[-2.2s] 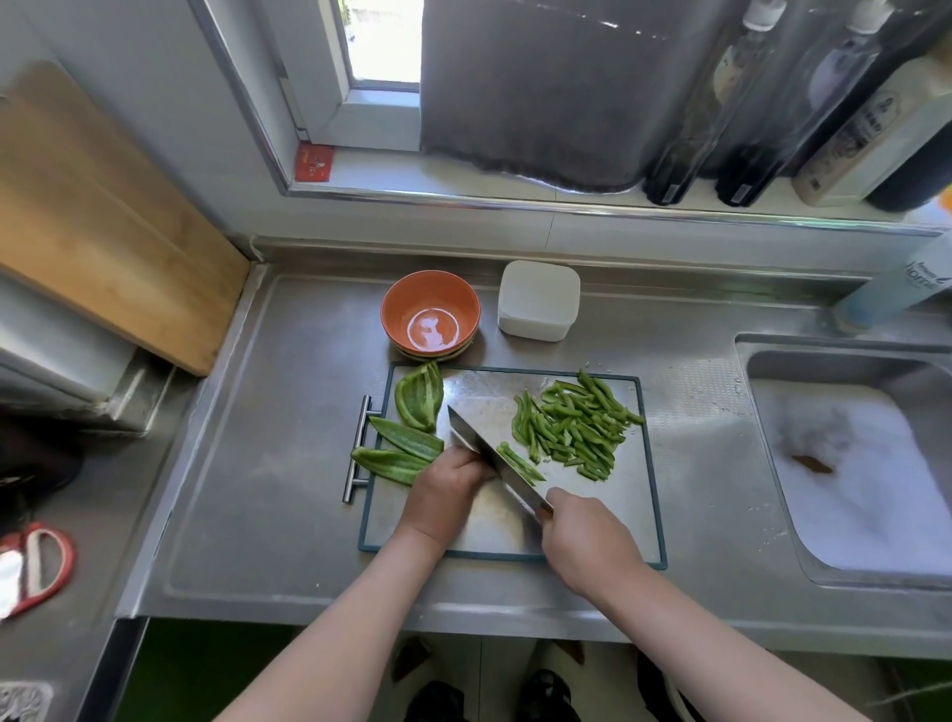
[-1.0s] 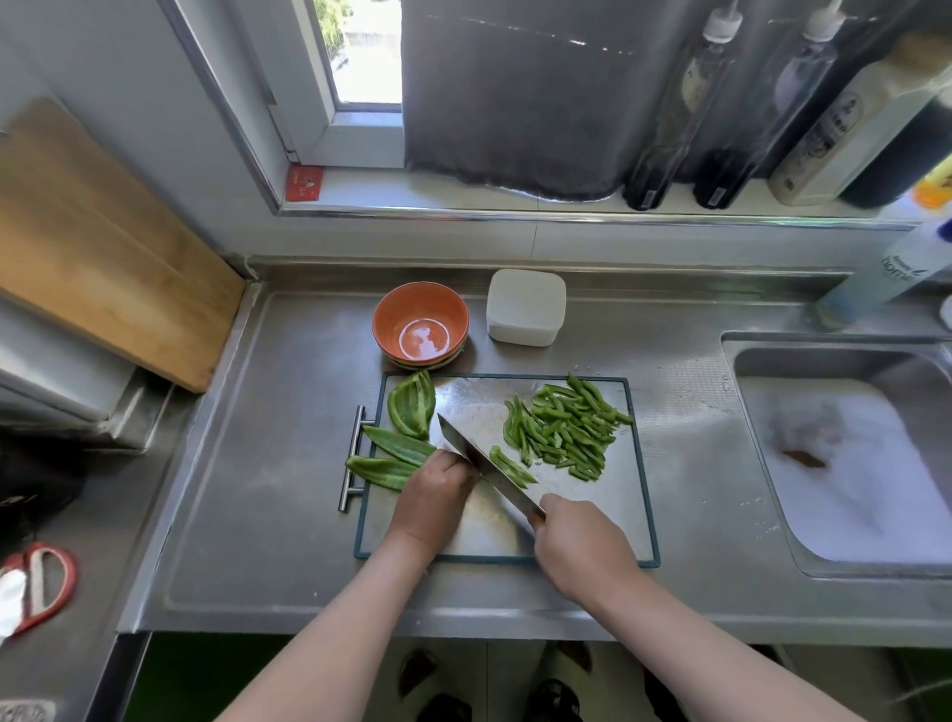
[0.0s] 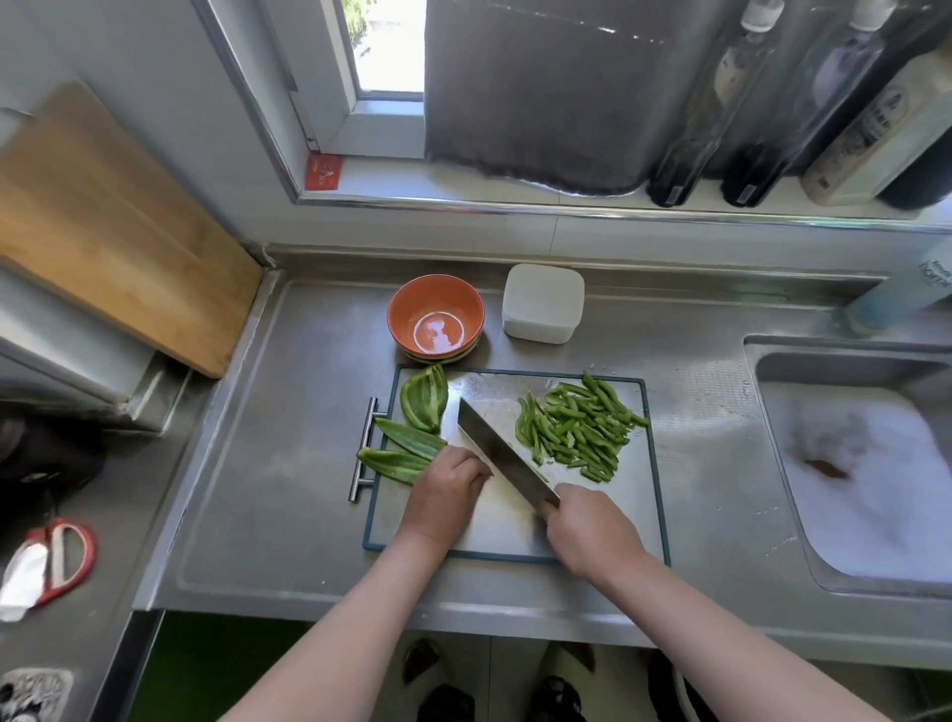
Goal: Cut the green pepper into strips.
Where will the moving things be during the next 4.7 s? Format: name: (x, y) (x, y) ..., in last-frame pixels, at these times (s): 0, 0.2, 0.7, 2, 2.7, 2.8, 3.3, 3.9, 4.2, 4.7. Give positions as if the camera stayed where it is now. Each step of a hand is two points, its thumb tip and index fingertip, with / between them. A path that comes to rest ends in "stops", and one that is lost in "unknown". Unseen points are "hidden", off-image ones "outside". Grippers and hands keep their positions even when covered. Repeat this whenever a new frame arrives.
steel kitchen cleaver: (506, 454) (510, 449) (553, 445) (553, 400) (498, 444) (508, 443) (516, 443) (520, 435) stops
ribbed green pepper piece: (394, 466) (394, 466) (394, 466) (394, 466) (404, 469) (409, 472) (484, 473) (480, 474) (479, 476) (487, 484)
left hand: (483, 477)/(482, 476) (485, 476)/(485, 474) (417, 390)/(429, 381) (485, 450)/(504, 436) (390, 454)/(391, 449) (402, 477)/(400, 456) (470, 482)/(474, 465) (461, 481)/(477, 452) (438, 466)/(451, 451) (460, 470)/(480, 464)
right hand: (550, 502)/(552, 520) (550, 487)/(560, 511) (627, 465)/(617, 453) (601, 443)/(604, 451) (521, 488)/(525, 492) (534, 487)/(538, 492) (546, 485)/(551, 489) (558, 476)/(560, 487) stops

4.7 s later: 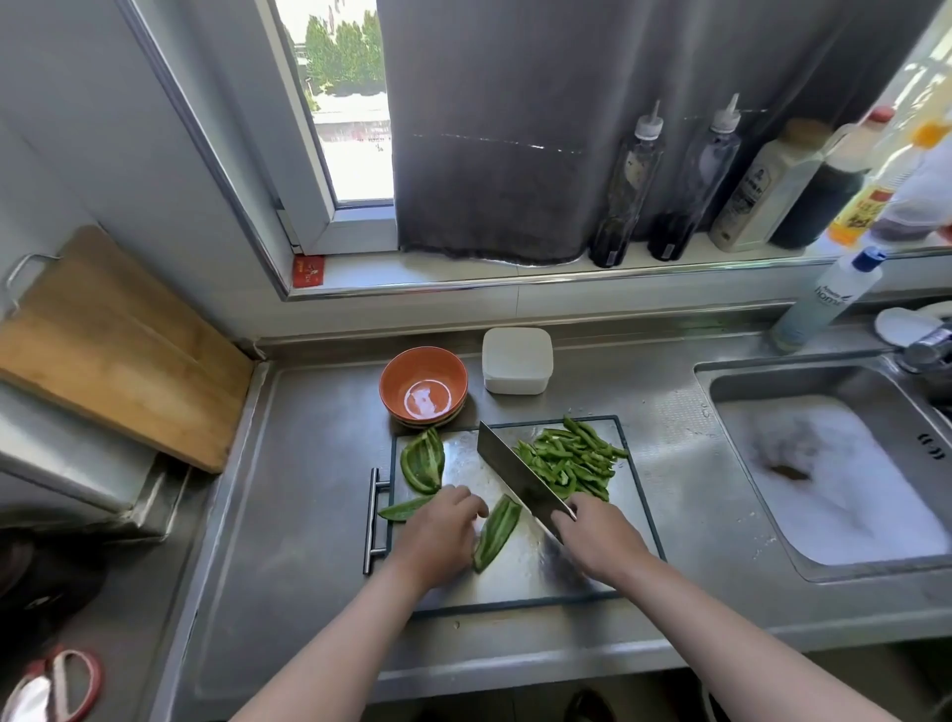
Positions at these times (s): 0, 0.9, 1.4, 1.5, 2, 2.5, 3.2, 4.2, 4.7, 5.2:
steel kitchen cleaver: (522, 478) (512, 490) (517, 477) (517, 477) (503, 491) (501, 509) (499, 499) (497, 498) (507, 468) (492, 508)
ribbed green pepper piece: (495, 533) (524, 528) (521, 524) (509, 530) (521, 543) (522, 536) (522, 534) (519, 532) (510, 529) (506, 541)
left hand: (469, 523)/(485, 515) (500, 525)/(508, 521) (512, 539)/(505, 527) (509, 558)/(499, 533) (514, 551)/(509, 543) (500, 567)/(521, 536) (504, 547)/(519, 534) (511, 532)/(515, 527) (518, 553)/(517, 532) (523, 557)/(517, 528)
right hand: (557, 509)/(564, 525) (552, 515)/(556, 520) (557, 502)/(560, 508) (556, 502)/(558, 509) (546, 517)/(546, 521) (554, 537)/(553, 530) (564, 540)/(553, 542) (565, 537)/(554, 532) (545, 503)/(544, 514) (554, 541)/(544, 535)

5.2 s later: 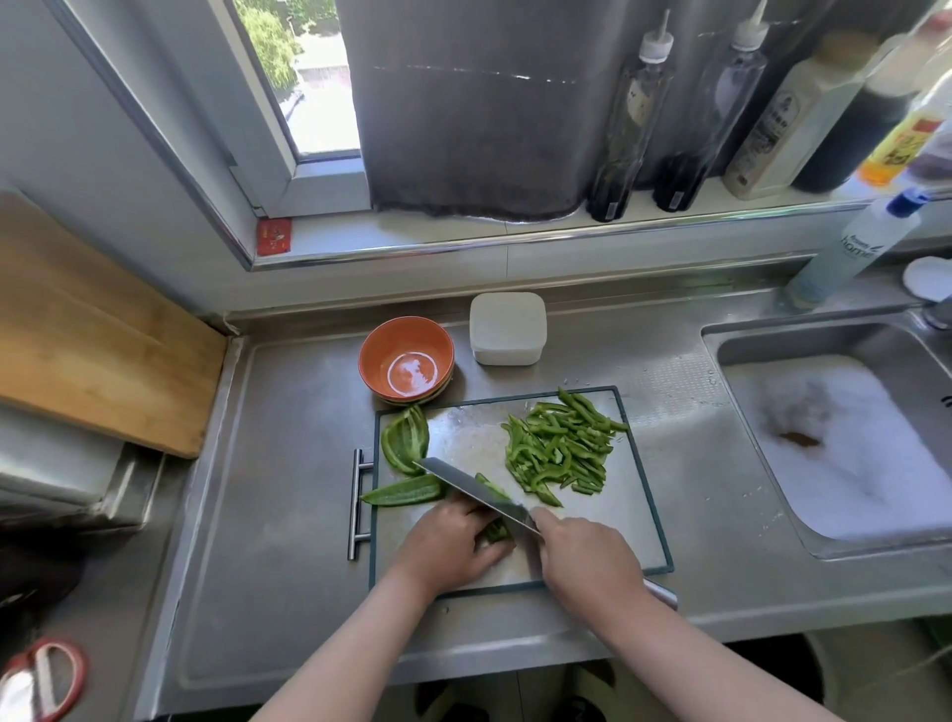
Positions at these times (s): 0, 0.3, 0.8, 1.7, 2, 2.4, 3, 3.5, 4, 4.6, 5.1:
steel kitchen cleaver: (479, 493) (485, 495) (532, 486) (573, 432) (543, 445) (489, 485) (491, 491) (490, 490) (484, 481) (483, 465) (488, 471)
ribbed green pepper piece: (495, 525) (494, 526) (489, 526) (489, 526) (489, 526) (495, 517) (510, 523) stops
left hand: (513, 544)/(507, 511) (505, 531)/(503, 522) (509, 449)/(511, 432) (525, 450)/(530, 444) (455, 459)/(478, 457) (492, 548)/(494, 519) (514, 536)/(504, 523) (519, 532)/(515, 515) (515, 528)/(507, 518) stops
right hand: (545, 528)/(535, 521) (555, 546)/(549, 535) (613, 540)/(579, 491) (618, 477)/(601, 476) (583, 486)/(583, 510) (536, 520)/(527, 524) (544, 529)/(535, 519) (560, 544)/(543, 536) (557, 538)/(537, 526) (533, 504)/(531, 513) (551, 517)/(533, 509)

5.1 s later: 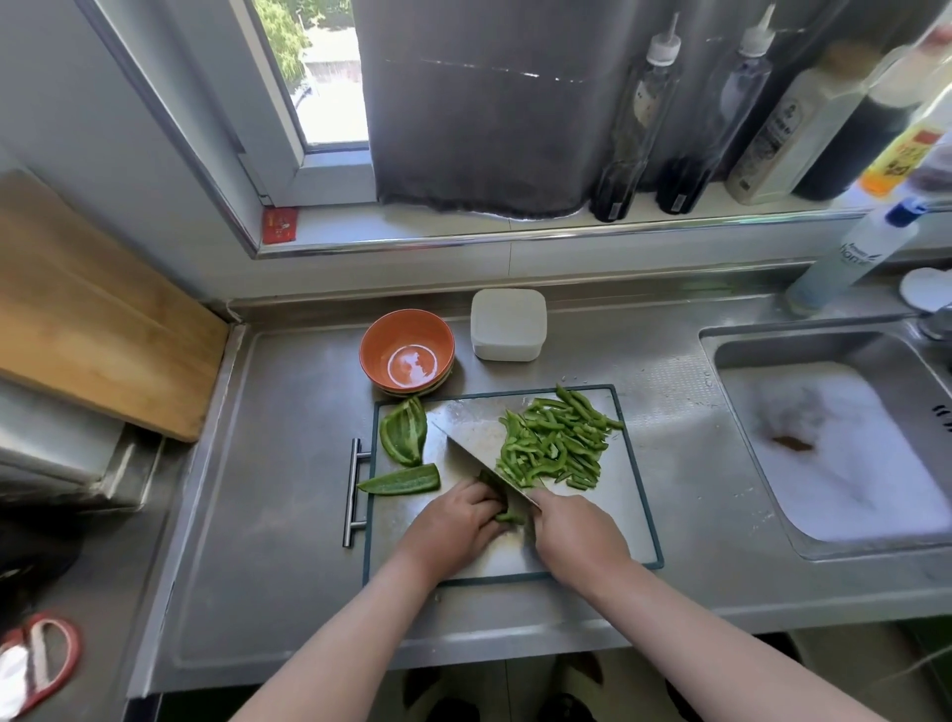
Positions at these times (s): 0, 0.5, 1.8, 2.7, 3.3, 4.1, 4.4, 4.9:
steel kitchen cleaver: (485, 463) (488, 488) (479, 459) (494, 496) (492, 491) (485, 460) (486, 464) (491, 484)
left hand: (508, 519)/(502, 511) (508, 519)/(508, 506) (509, 517)/(500, 508) (509, 519)/(505, 505) (508, 519)/(504, 506) (503, 515)/(499, 510) (511, 538)/(493, 520) (518, 527)/(503, 502)
right hand: (545, 509)/(528, 501) (557, 531)/(542, 526) (537, 499)/(535, 507) (561, 532)/(555, 531) (559, 530)/(551, 530) (550, 502)/(544, 505) (553, 503)/(545, 504) (562, 527)/(555, 526)

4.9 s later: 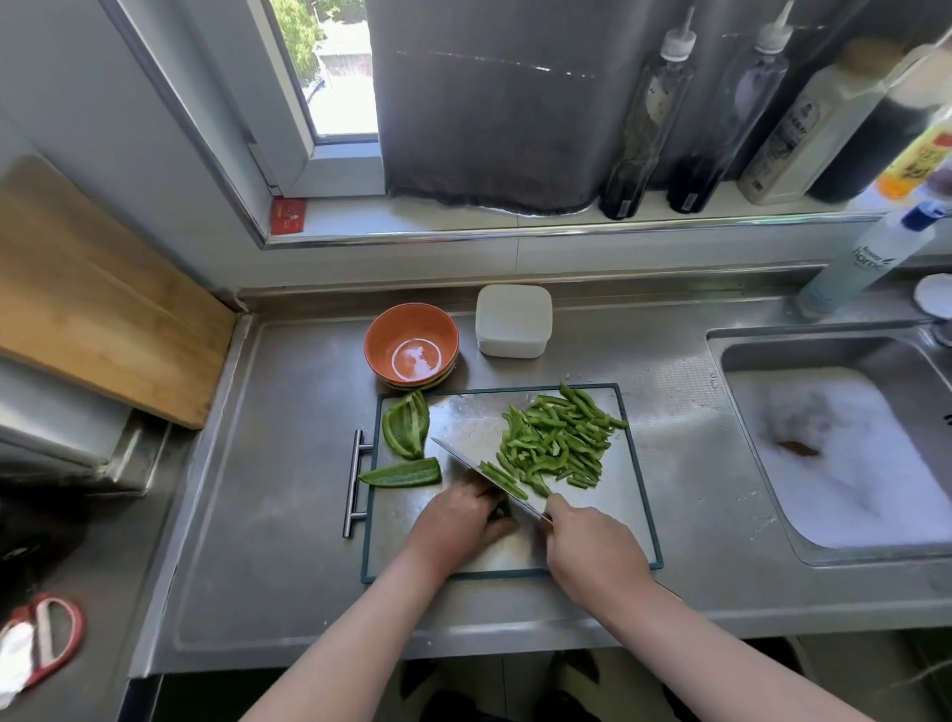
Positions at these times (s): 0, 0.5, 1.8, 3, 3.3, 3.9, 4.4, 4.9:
steel kitchen cleaver: (491, 479) (490, 480) (483, 481) (485, 464) (481, 445) (490, 486) (493, 488) (487, 471)
right hand: (561, 525)/(554, 523) (563, 530)/(551, 523) (545, 521)/(541, 521) (545, 512)/(537, 511) (535, 495)/(531, 496) (556, 531)/(552, 530) (560, 532)/(555, 532) (555, 520)/(547, 517)

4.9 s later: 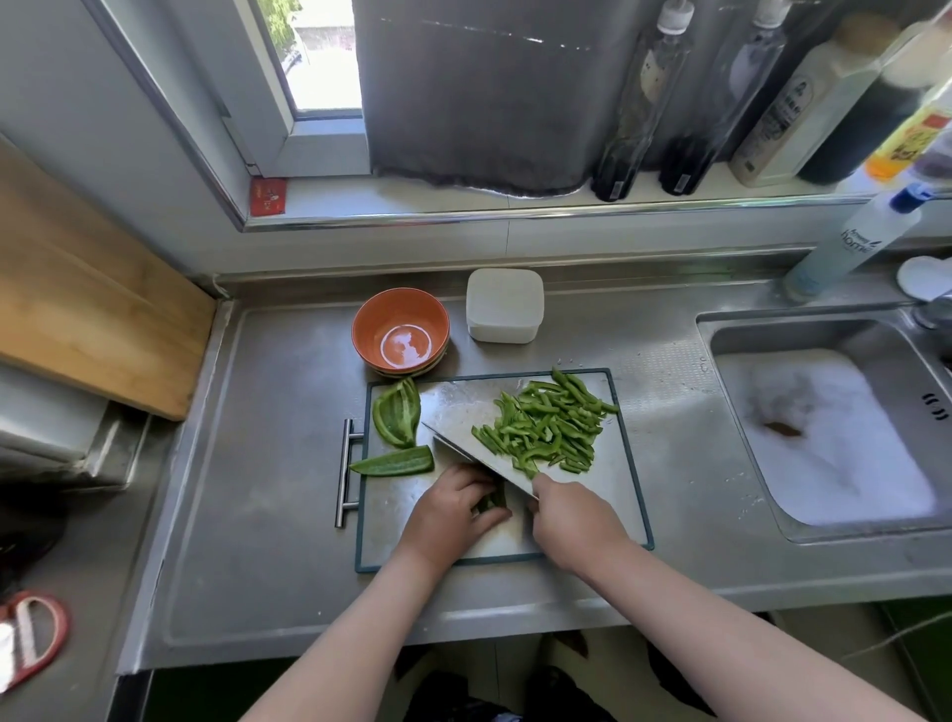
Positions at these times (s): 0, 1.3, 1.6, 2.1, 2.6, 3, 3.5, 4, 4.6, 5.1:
steel kitchen cleaver: (480, 459) (483, 477) (484, 470) (477, 454) (477, 469) (487, 487) (479, 473) (477, 456) (479, 469) (490, 478)
right hand: (549, 506)/(541, 503) (559, 522)/(549, 522) (555, 520)/(545, 517) (543, 509)/(534, 508) (545, 510)/(538, 509) (560, 533)/(552, 530) (552, 520)/(541, 520) (540, 501)/(534, 506) (550, 516)/(540, 510) (562, 526)/(557, 523)

